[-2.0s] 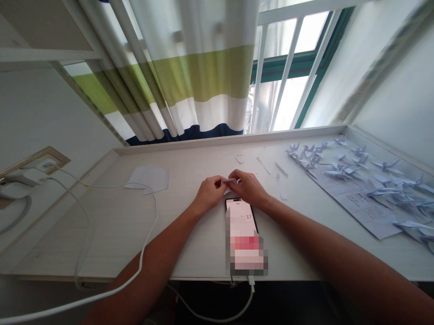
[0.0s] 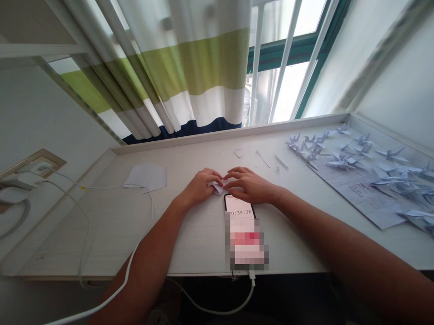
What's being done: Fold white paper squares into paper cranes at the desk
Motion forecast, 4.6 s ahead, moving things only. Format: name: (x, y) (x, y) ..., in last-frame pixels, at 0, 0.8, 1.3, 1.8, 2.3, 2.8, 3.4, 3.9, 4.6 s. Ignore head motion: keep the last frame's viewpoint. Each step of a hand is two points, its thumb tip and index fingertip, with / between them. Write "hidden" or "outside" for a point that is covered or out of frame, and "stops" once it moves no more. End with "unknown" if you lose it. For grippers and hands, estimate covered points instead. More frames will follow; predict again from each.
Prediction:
small folded white paper: (218, 186) (217, 186) (223, 184) (223, 184) (224, 183) (222, 184) (223, 183) (224, 177) (224, 178)
left hand: (213, 186)/(223, 187) (217, 181)/(217, 180) (225, 186)/(229, 182) (228, 190)/(230, 182) (221, 188)/(220, 190) (219, 186)/(216, 186) (221, 187)/(221, 181) (227, 183)/(223, 175) (231, 181)/(225, 178)
right hand: (229, 192)/(222, 191) (224, 199)/(220, 190) (226, 198)/(223, 192) (235, 186)/(226, 188) (230, 189)/(228, 191) (228, 185)/(231, 186) (230, 182)/(229, 178) (227, 184)/(223, 173) (226, 175)/(226, 175)

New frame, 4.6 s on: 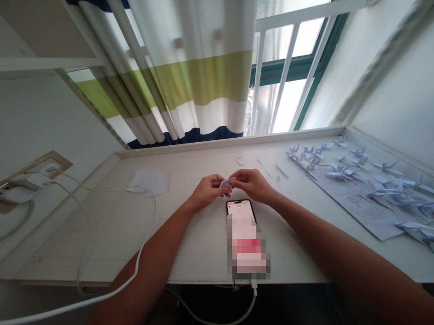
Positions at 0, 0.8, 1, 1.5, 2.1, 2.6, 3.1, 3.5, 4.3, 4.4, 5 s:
left hand: (234, 188)/(228, 185) (233, 187)/(227, 185) (234, 188)/(228, 184) (234, 186)/(229, 181) (231, 179)/(230, 182) (229, 178)/(226, 181) (235, 183)/(232, 184) (234, 186)/(231, 185) (225, 188)/(231, 189) (225, 189)/(232, 192) (230, 190)/(230, 191)
right hand: (229, 182)/(229, 182) (232, 180)/(229, 171) (233, 179)/(231, 171) (230, 181)/(229, 172) (231, 180)/(229, 179) (234, 172)/(229, 171) (231, 173)/(234, 181) (230, 179)/(232, 185) (234, 184)/(231, 182) (234, 188)/(228, 190) (232, 188)/(231, 191)

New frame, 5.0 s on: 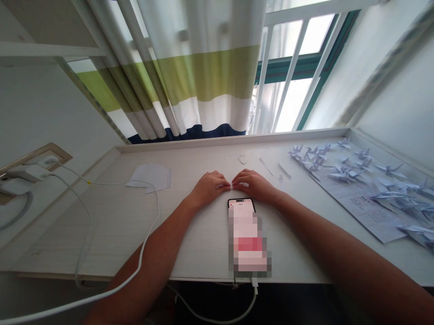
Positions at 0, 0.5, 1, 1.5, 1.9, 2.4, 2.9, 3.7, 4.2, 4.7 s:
left hand: (232, 188)/(232, 189) (230, 185)/(231, 188) (231, 185)/(230, 187) (232, 187)/(229, 188) (231, 187)/(229, 180) (225, 184)/(231, 186) (231, 192)/(235, 188) (229, 186)/(230, 189) (228, 186)/(229, 186) (229, 186)/(230, 184)

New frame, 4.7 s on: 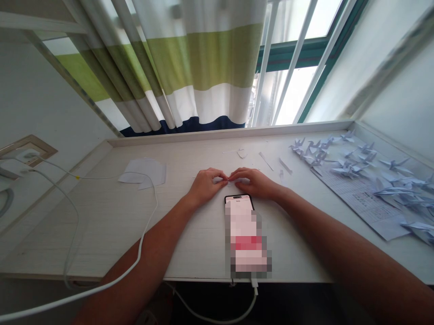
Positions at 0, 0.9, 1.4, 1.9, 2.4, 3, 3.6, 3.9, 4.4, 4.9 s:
right hand: (237, 183)/(228, 182) (233, 174)/(230, 176) (233, 180)/(233, 181) (234, 187)/(230, 189) (235, 184)/(233, 185) (235, 182)/(228, 182) (237, 184)/(230, 182) (236, 186)/(230, 182) stops

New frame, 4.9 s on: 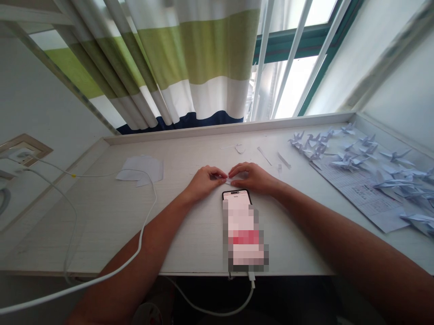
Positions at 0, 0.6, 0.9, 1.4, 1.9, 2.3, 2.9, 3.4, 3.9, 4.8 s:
left hand: (226, 180)/(227, 177) (226, 181)/(227, 178) (226, 179)/(227, 177) (225, 177)/(223, 177) (229, 181)/(232, 181) (228, 186)/(235, 185) (222, 178)/(225, 179) (226, 180)/(227, 182) (224, 176)/(226, 179) (226, 174)/(224, 170)
right hand: (232, 183)/(228, 179) (230, 182)/(227, 179) (230, 183)/(227, 180) (231, 179)/(225, 181) (234, 177)/(229, 179) (237, 180)/(229, 181) (232, 179)/(225, 179) (230, 176)/(229, 179) (228, 176)/(229, 178) (234, 170)/(230, 167)

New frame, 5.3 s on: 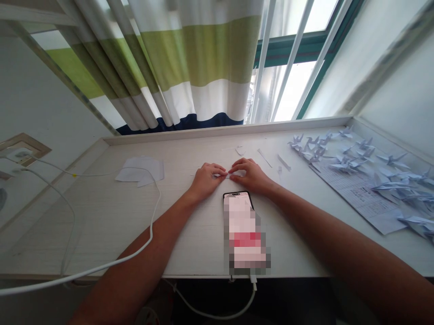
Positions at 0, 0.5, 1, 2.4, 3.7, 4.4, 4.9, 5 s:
small folded white paper: (227, 175) (226, 175) (227, 173) (232, 161) (231, 158) (229, 157) (228, 160) (227, 161)
left hand: (225, 175)/(229, 175) (222, 176)/(225, 164) (228, 177)/(228, 172) (232, 167)/(231, 165) (229, 165)/(230, 164) (228, 161)/(226, 158) (227, 161)/(226, 163) (226, 161)/(224, 160)
right hand: (230, 175)/(228, 174) (230, 175)/(229, 173) (231, 173)/(227, 171) (232, 164)/(231, 165) (229, 163)/(228, 163) (230, 160)/(230, 161) (227, 163)/(229, 162) (227, 163)/(231, 162)

